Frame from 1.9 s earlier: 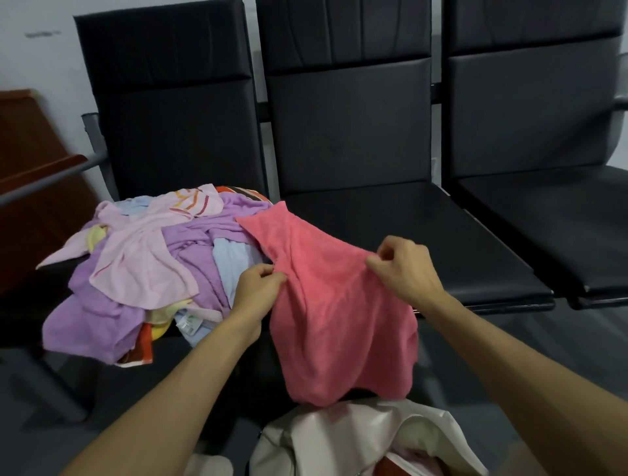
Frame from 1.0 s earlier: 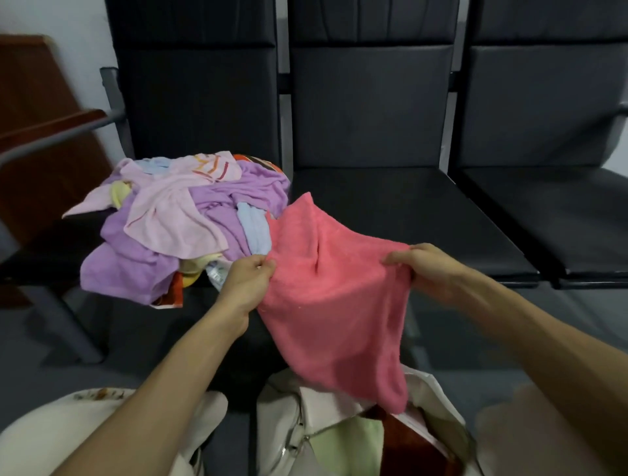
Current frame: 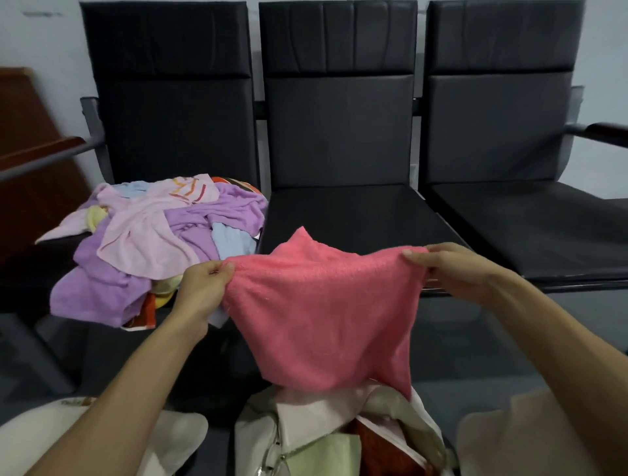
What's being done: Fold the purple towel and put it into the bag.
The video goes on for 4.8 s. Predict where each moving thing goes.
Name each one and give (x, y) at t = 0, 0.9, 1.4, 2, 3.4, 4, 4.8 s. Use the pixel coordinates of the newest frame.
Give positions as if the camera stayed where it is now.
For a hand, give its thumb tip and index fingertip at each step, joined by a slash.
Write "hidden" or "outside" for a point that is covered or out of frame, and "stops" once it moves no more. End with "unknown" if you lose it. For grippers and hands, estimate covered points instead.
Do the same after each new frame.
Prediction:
coral pink towel: (329, 314) (317, 322) (319, 312) (324, 349) (339, 304) (329, 318) (338, 291)
left hand: (232, 262)/(238, 264) (232, 252)/(227, 233) (220, 249)/(222, 253) (208, 228)/(213, 228) (216, 241)/(220, 236) (233, 270)/(232, 242) (230, 214)/(233, 207)
right hand: (399, 257)/(395, 266) (412, 239)/(412, 232) (413, 260)/(406, 261) (427, 228)/(422, 232) (431, 229)/(431, 225) (418, 248)/(427, 222) (460, 205)/(452, 203)

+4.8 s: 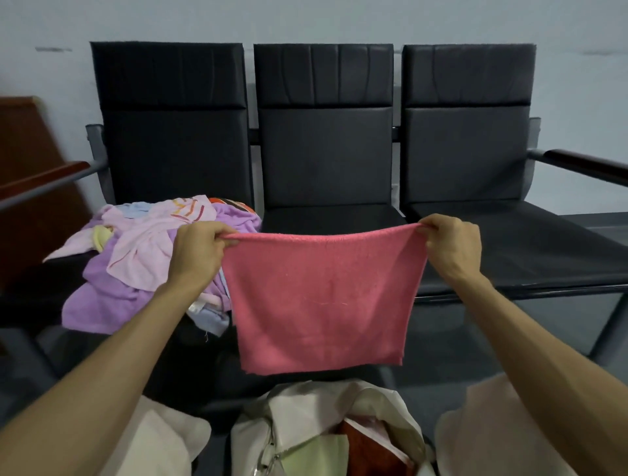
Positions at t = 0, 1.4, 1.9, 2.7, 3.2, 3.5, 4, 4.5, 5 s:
coral pink towel: (324, 299) (330, 245) (333, 271) (328, 263) (329, 266) (324, 267) (307, 277) (313, 276) (329, 278)
left hand: (232, 235)/(235, 229) (260, 195)/(264, 194) (276, 277)/(281, 275) (268, 280)/(271, 281) (269, 274)/(247, 280) (264, 270)/(261, 271) (242, 253)/(243, 254) (287, 239)/(295, 236) (331, 268)/(339, 261)
right hand: (424, 226)/(418, 224) (398, 192)/(387, 192) (396, 271)/(385, 276) (403, 267)/(395, 270) (400, 268)/(405, 269) (386, 259)/(395, 271) (362, 268)/(369, 273) (355, 269)/(350, 274) (347, 254)/(338, 272)

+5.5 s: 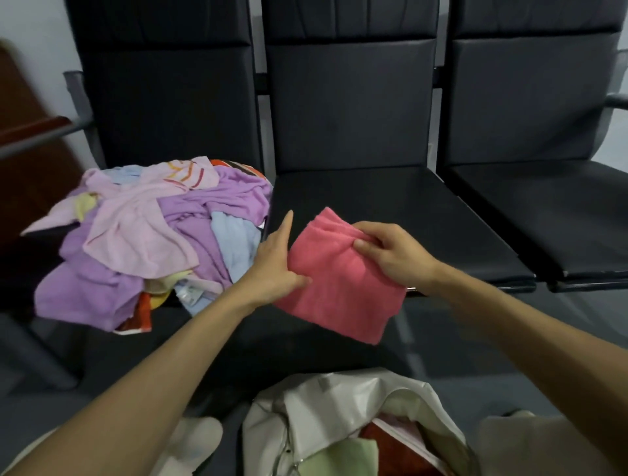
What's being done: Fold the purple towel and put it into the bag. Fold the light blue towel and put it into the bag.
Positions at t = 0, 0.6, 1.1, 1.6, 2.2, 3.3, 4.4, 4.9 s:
coral pink towel: (341, 278) (394, 429) outside outside (370, 459) (377, 429) stops
pale pink striped towel: (139, 218) (139, 218) (139, 218) (139, 218) (139, 218) (139, 218) (156, 222) (175, 213)
white bag: (353, 430) (353, 430) outside outside outside outside (340, 414) (340, 414)
left hand: (311, 282)/(292, 213) (347, 402)/(351, 396) (355, 411)/(360, 397) (391, 404)/(378, 378) (373, 347)/(372, 347) (350, 351)/(357, 352) (173, 266)/(171, 256) (182, 229)/(193, 229)
right hand: (353, 242)/(341, 244) (404, 373)/(413, 384) (407, 434)/(396, 433) (410, 459)/(407, 449) (377, 445)/(387, 419) (386, 381)/(379, 384) (197, 267)/(192, 264) (207, 220)/(197, 238)

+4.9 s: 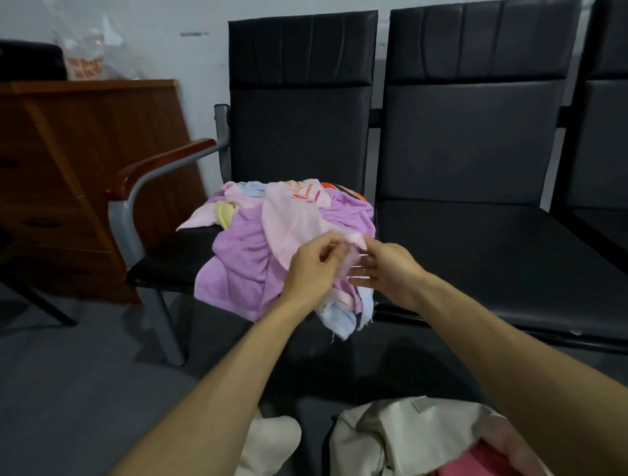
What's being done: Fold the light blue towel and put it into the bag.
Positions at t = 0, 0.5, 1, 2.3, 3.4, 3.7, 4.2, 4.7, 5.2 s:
pale pink striped towel: (299, 228) (355, 240) (392, 276) (370, 298) (391, 317) (423, 329) (443, 362) (440, 342) (437, 340)
left hand: (345, 243)/(352, 245) (400, 273)/(410, 265) (438, 287)/(411, 273) (419, 287)/(418, 295) (372, 267)/(373, 272) (389, 268)/(381, 271) (409, 288)/(415, 289) (386, 268)/(388, 266) (370, 246)/(379, 270)
right hand: (358, 238)/(344, 253) (447, 243)/(429, 237) (541, 301)/(514, 295) (425, 297)/(418, 294) (483, 290)/(486, 284) (560, 333)/(540, 316) (577, 339)/(584, 355) outside (627, 294)/(626, 276)

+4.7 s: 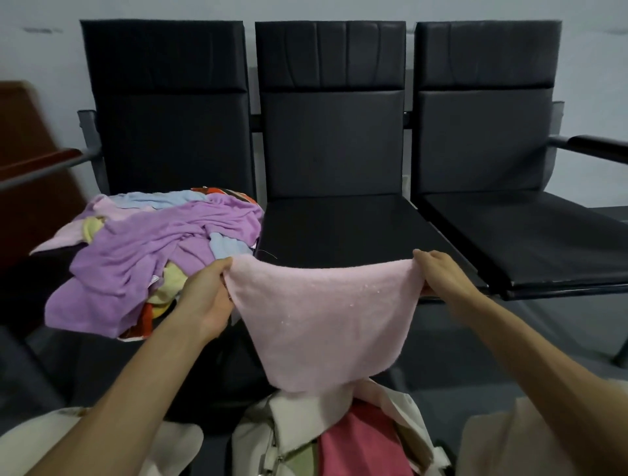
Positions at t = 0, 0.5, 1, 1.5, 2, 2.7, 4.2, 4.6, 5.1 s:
pale pink striped towel: (324, 322) (317, 321) (326, 335) (313, 334) (311, 320) (311, 320) (312, 318) (324, 309) (334, 257)
left hand: (232, 262)/(243, 260) (209, 244)/(220, 265) (225, 260)/(228, 266) (213, 244)/(204, 245) (206, 259)/(218, 253) (216, 252)/(217, 240) (216, 259)/(225, 257) (224, 251)/(236, 252) (251, 185)/(259, 184)
right hand: (414, 251)/(419, 274) (410, 255)/(422, 242) (413, 260)/(419, 264) (418, 288)/(409, 287) (412, 251)/(405, 245) (408, 263)/(407, 256) (420, 251)/(404, 247) (420, 231)/(414, 232) (412, 174)/(402, 180)

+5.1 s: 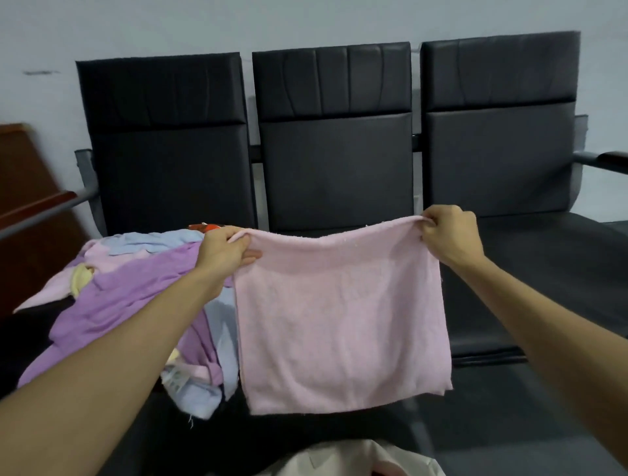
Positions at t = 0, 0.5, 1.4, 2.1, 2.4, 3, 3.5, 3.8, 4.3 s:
pale pink striped towel: (341, 319) (351, 329) (345, 328) (346, 326) (343, 328) (317, 341) (346, 341) (350, 344) (346, 400)
left hand: (244, 238)/(253, 236) (265, 290)/(276, 290) (259, 318)/(272, 319) (269, 333)/(253, 335) (270, 333)/(267, 325) (248, 279)/(246, 273) (379, 316)/(386, 316) (334, 328)/(348, 317) (322, 420)/(306, 333)
right hand: (429, 219)/(416, 224) (429, 275)/(423, 276) (437, 299)/(432, 300) (430, 325)/(443, 327) (419, 316)/(421, 319) (386, 326)/(383, 329) (393, 301)/(372, 321) (373, 323)/(368, 327) (355, 363)/(342, 363)

